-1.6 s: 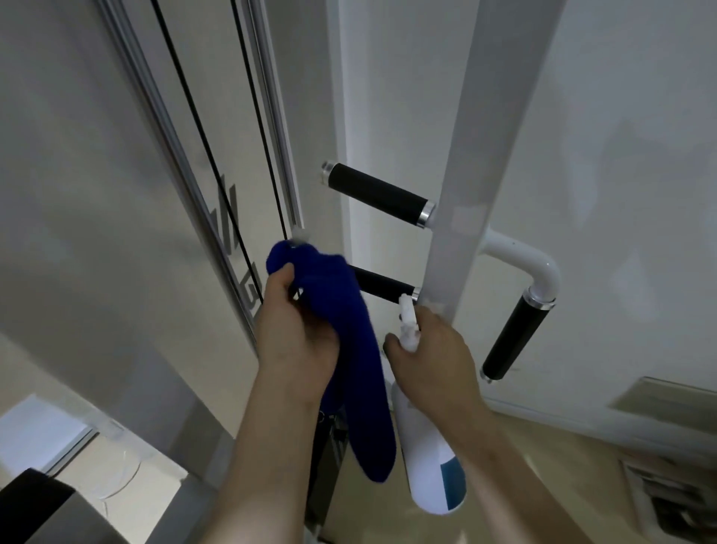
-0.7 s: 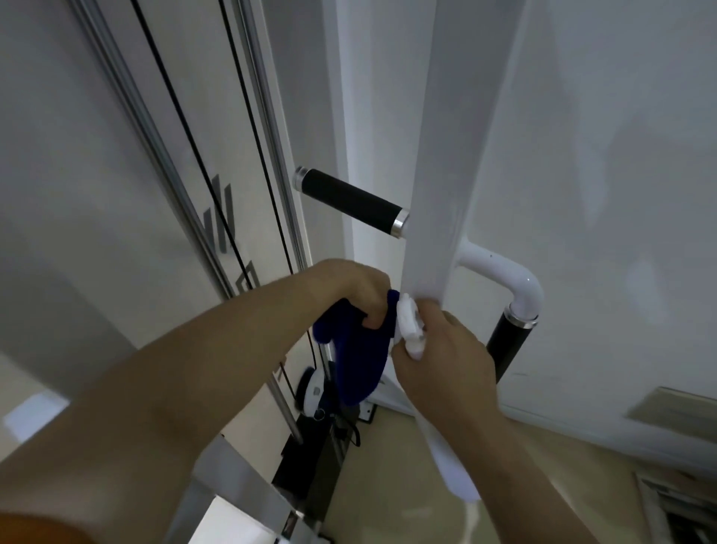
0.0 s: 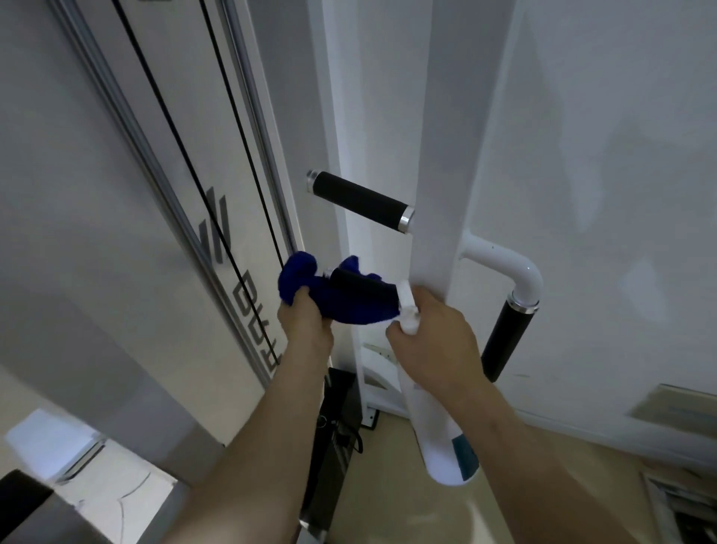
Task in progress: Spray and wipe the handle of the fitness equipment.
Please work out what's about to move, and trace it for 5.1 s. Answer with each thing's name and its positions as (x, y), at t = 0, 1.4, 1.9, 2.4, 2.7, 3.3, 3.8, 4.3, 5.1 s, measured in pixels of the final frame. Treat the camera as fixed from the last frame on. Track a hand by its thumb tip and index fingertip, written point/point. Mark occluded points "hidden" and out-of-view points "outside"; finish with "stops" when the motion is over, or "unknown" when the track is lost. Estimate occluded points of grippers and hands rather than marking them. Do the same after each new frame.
blue towel: (339, 294) (401, 278) (356, 275) (364, 326) (321, 308) (304, 254) (396, 248) (344, 262) (361, 269)
white spray bottle: (435, 417) (481, 393) (468, 399) (423, 363) (398, 372) (397, 360) (470, 335) (447, 370) (432, 328)
left hand: (318, 292)/(310, 279) (412, 278)/(421, 287) (399, 288)/(412, 288) (347, 299)/(353, 277) (306, 286)/(309, 255) (303, 262)/(302, 208) (405, 238)/(408, 207) (399, 251)/(394, 220) (373, 216)/(368, 205)
right hand: (399, 319)/(399, 314) (445, 309)/(447, 297) (427, 311)/(427, 300) (382, 264)/(388, 270) (333, 266)/(343, 269) (379, 245)/(387, 267) (432, 228)/(429, 227) (403, 245)/(409, 239) (374, 227)/(373, 177)

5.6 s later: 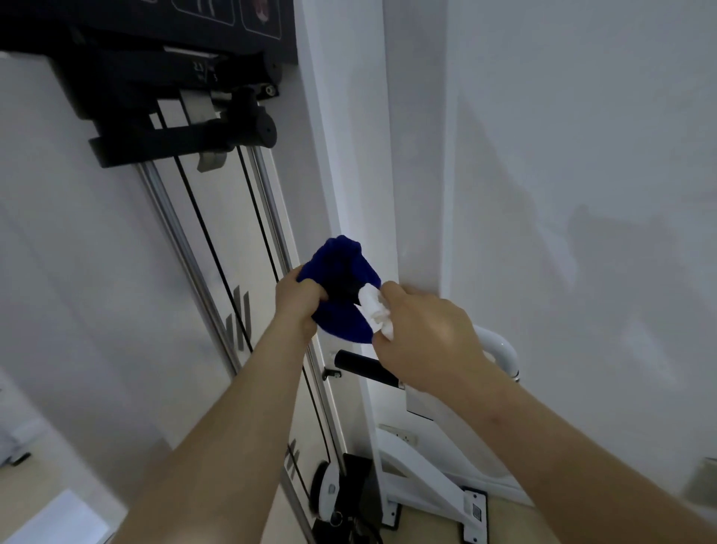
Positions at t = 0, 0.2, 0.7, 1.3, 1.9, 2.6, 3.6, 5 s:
blue towel: (339, 286) (302, 282) (383, 309) (404, 318) (410, 396) (429, 452) (487, 423) (479, 485)
white spray bottle: (443, 415) (445, 418) (454, 408) (464, 404) outside outside (630, 506) (600, 496)
left hand: (325, 304)/(323, 267) (292, 295)/(283, 265) (394, 301)/(410, 312) (411, 313)/(412, 306) (420, 383)/(409, 364) (409, 422)/(417, 407) (525, 456)/(481, 397) (491, 444)/(478, 439)
right hand: (382, 319)/(379, 299) (387, 321)/(387, 310) (401, 318)/(402, 315) (432, 329)/(430, 334) (517, 456)/(517, 448) outside (563, 415)/(538, 388) (537, 413)/(510, 394)

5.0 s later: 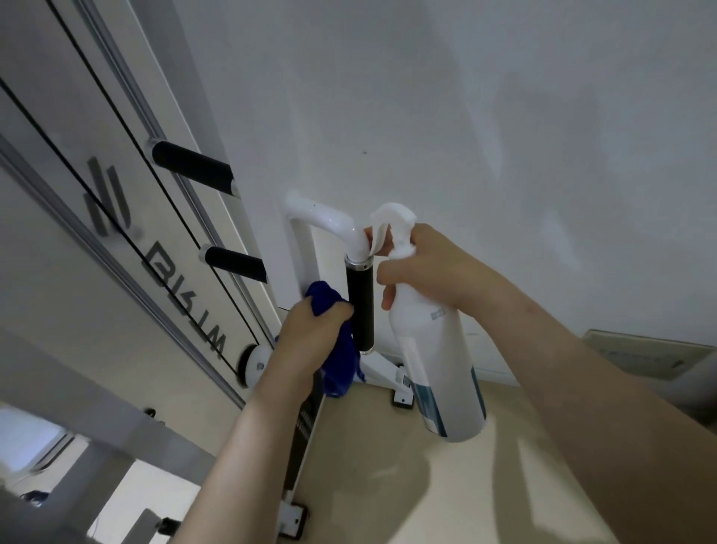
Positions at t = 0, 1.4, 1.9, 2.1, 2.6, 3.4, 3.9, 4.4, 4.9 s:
blue towel: (338, 343) (370, 342) (361, 326) (366, 356) (371, 414) (371, 353) (347, 321) (351, 417) (275, 454)
white spray bottle: (430, 342) (419, 388) (397, 394) (403, 421) (421, 431) (430, 392) (419, 424) (427, 432) (372, 491)
left hand: (353, 308)/(345, 305) (378, 324)/(376, 297) (352, 332)/(371, 276) (358, 358)/(378, 319) (365, 388)/(378, 382) (361, 319)/(364, 290) (348, 291)/(332, 261) (360, 367)/(359, 356) (269, 387)/(288, 379)
right hand: (385, 274)/(372, 260) (391, 312)/(391, 298) (371, 319)/(377, 305) (375, 352)/(382, 336) (386, 365)/(386, 348) (394, 335)/(388, 314) (381, 361)/(372, 340) (380, 364)/(371, 342) (301, 411)/(286, 370)

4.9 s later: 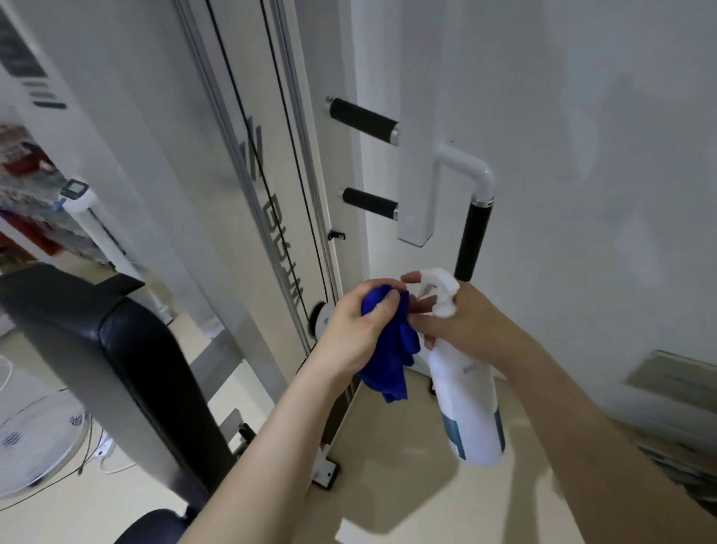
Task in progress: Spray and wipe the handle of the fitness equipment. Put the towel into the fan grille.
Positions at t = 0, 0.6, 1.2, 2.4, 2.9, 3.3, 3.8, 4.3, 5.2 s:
blue towel: (390, 342) (253, 443) outside outside outside outside outside outside outside
white spray bottle: (463, 384) outside outside outside outside outside outside outside outside
left hand: (393, 291)/(405, 290) (185, 426)/(220, 415) outside outside outside outside outside outside outside
right hand: (411, 317)/(401, 286) (227, 455)/(213, 447) outside outside outside outside outside outside outside

